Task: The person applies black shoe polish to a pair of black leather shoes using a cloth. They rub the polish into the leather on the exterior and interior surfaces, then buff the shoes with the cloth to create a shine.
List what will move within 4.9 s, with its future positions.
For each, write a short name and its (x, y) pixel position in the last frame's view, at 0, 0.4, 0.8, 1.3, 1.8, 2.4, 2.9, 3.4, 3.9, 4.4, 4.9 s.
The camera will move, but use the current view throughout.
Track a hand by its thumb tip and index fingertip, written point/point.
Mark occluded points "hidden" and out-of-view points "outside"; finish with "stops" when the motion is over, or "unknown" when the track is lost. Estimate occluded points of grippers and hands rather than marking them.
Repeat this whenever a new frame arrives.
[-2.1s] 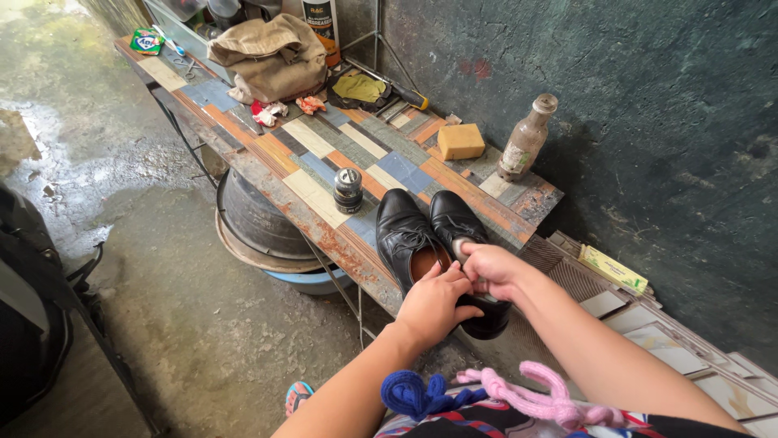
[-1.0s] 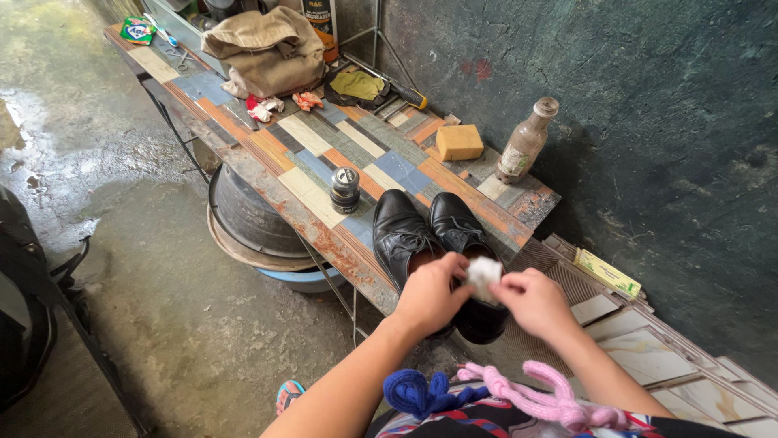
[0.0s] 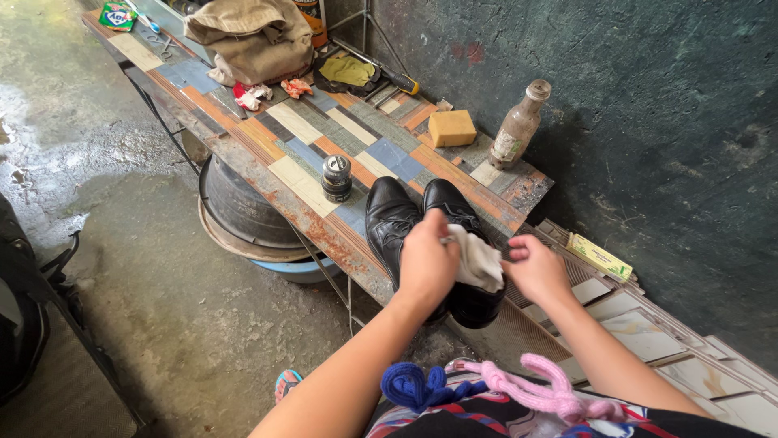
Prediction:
black leather shoe: (458, 231) (466, 237) (469, 232) (470, 229) (473, 235) (472, 234) (473, 234) (470, 236) (472, 232) stops
white polishing cloth: (478, 259) (505, 279) (510, 273) (507, 259) (474, 246) (479, 244) (475, 239) (466, 244) (478, 243) hidden hidden
left hand: (450, 238)/(444, 231) (485, 274)/(490, 269) (502, 271)/(492, 263) (495, 244)/(487, 243) (517, 251)/(495, 230) (525, 263)/(501, 239) (517, 264)/(490, 238) (517, 258)/(483, 240) (487, 283)/(486, 280) (489, 269)/(490, 259) (486, 265)/(481, 258)
right hand: (499, 264)/(513, 244) (503, 250)/(505, 255) (507, 250)/(503, 254) (515, 254)/(499, 256) (513, 257)/(498, 257) (508, 249)/(499, 250) (508, 252)/(502, 258) (502, 253)/(500, 258) stops

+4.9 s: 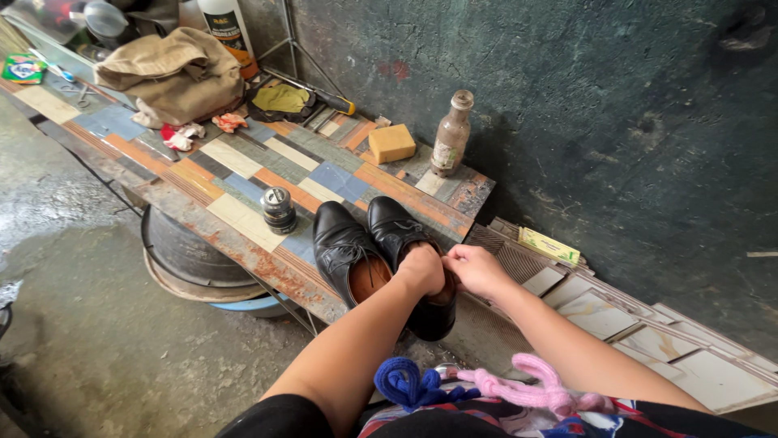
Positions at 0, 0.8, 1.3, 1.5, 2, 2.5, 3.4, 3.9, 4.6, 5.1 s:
white polishing cloth: hidden (446, 282) (425, 240) (442, 240) (435, 234) (434, 237) (434, 237) (423, 239) (439, 237) (430, 236)
left hand: (437, 275)/(432, 269) (433, 251)/(428, 257) (453, 248)/(450, 256) (458, 254)/(445, 254) (459, 247)/(450, 250) (452, 247)/(447, 251) (454, 246)/(450, 252) (449, 243)/(448, 257) (470, 246)/(439, 244) (464, 243)/(443, 248)
right hand: (443, 259)/(444, 268) (448, 259)/(449, 269) (449, 261)/(447, 260) (449, 260)/(441, 254) (446, 259)/(446, 252) (449, 264)/(443, 253) (451, 266)/(449, 258) (448, 266)/(448, 263) (448, 263)/(453, 256) (442, 261)/(440, 253)

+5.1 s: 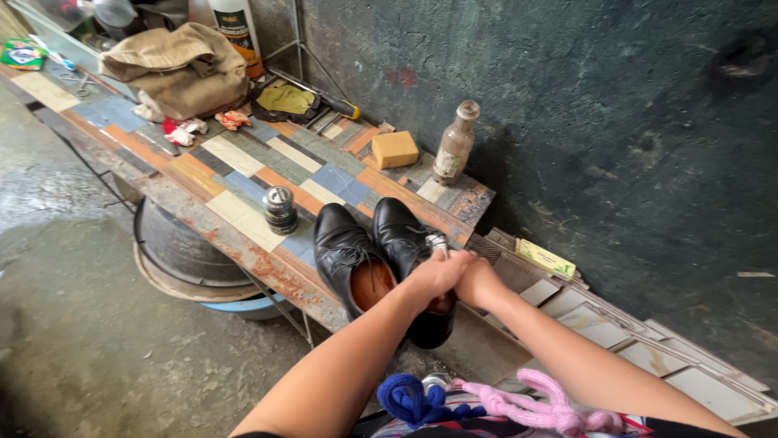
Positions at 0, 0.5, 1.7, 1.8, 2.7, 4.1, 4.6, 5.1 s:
white polishing cloth: (438, 245) (439, 253) (429, 287) (429, 282) (397, 266) (390, 257) stops
left hand: (472, 252)/(449, 256) (469, 254)/(449, 268) (418, 275)/(421, 260) (410, 271)/(401, 256) (385, 258)/(375, 263) (380, 266)/(376, 264) (375, 263)/(375, 265) (375, 261)/(374, 264)
right hand: (447, 269)/(445, 261) (447, 270)/(448, 264) (431, 293)/(427, 284) (439, 284)/(437, 280) (407, 287)/(390, 245) (399, 299)/(387, 295) (387, 293)/(385, 292) (387, 304)/(391, 299)

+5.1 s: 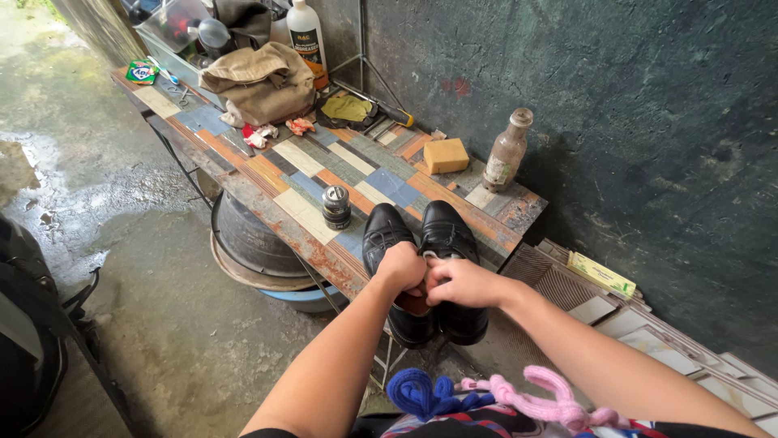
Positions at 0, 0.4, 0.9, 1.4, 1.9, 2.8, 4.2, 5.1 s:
white polishing cloth: (433, 257) (440, 257) (451, 259) (434, 260) (449, 265) (436, 267) hidden hidden
right hand: (431, 302)/(435, 297) (425, 310)/(434, 300) (418, 309)/(435, 291) (417, 306)/(436, 300) (428, 312)/(448, 307) (419, 291)/(442, 274) (425, 270)/(423, 248) (429, 267)/(428, 254)

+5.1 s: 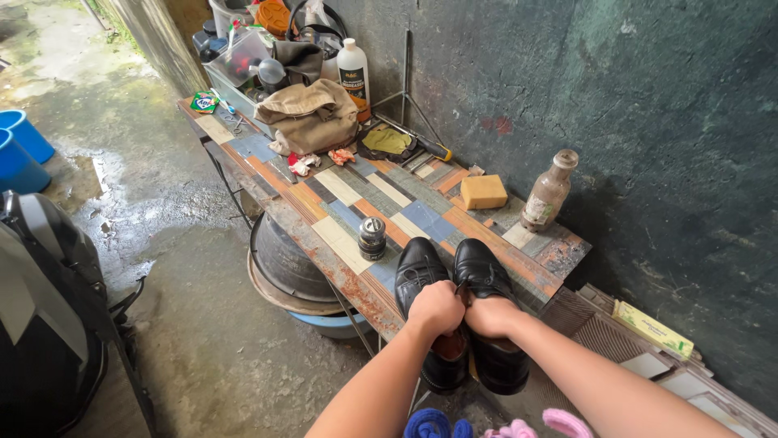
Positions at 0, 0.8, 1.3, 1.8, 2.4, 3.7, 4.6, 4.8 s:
black leather shoe: (489, 297) (489, 297) (489, 297) (489, 297) (510, 321) (546, 295) (493, 328) (504, 319)
black leather shoe: (428, 296) (434, 300) (438, 303) (451, 306) (462, 314) (563, 290) (492, 283) (429, 323)
white polishing cloth: hidden (498, 324) (500, 318) (626, 312) (496, 421) (565, 399) (583, 346) (589, 359)
left hand: (457, 294)/(457, 303) (458, 299)/(457, 301) (461, 299)/(459, 303) (471, 300)/(465, 294) (494, 335)/(459, 337) (508, 265)/(528, 271) (452, 284)/(451, 279) (507, 332)/(471, 311)
right hand: (465, 307)/(464, 293) (480, 356)/(486, 360) (478, 349)/(493, 360) (702, 264)/(684, 262) (490, 394)/(495, 364) (600, 353)/(591, 349) (630, 344)/(632, 332) (638, 349)/(642, 339)

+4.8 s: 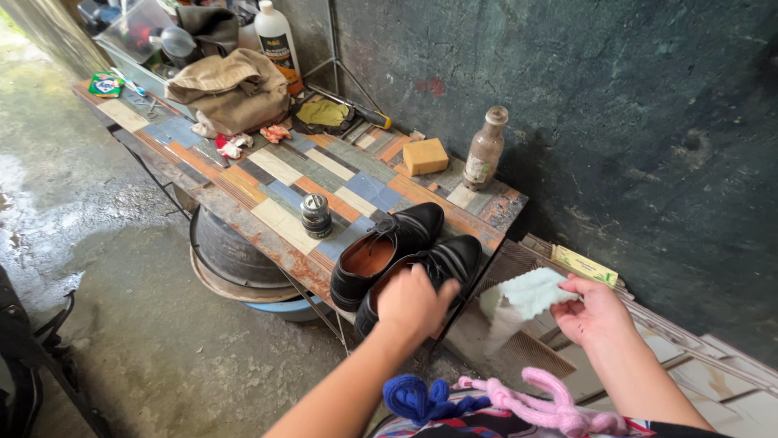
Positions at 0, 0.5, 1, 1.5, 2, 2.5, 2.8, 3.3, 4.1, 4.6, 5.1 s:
black leather shoe: (435, 275) (461, 268) (439, 184) (444, 164) (458, 174) (441, 178) (431, 193) (422, 187) (366, 220) (385, 210) (378, 236)
white polishing cloth: (525, 299) (564, 218) (514, 233) (459, 216) (526, 160) (473, 215) (463, 212) (468, 182) (483, 114) (511, 121) (478, 158)
left hand: (447, 288)/(413, 273) (444, 255)/(452, 250) (390, 171)/(437, 163) (373, 132)/(460, 115) (372, 136)/(471, 125) (387, 153)/(439, 141) (353, 147)/(425, 131) (394, 161)/(439, 143) (439, 241)/(445, 213) (438, 249)/(443, 224) (450, 263)/(456, 231)
right hand: (564, 283)/(567, 274) (600, 200)/(606, 189) (541, 215)/(546, 218) (456, 226)/(464, 161) (550, 106)/(562, 58) (478, 184)/(474, 152) (476, 216)/(479, 194) (492, 171)/(472, 153) (479, 113)/(466, 57) (537, 110)/(524, 82) (497, 138)/(496, 134)

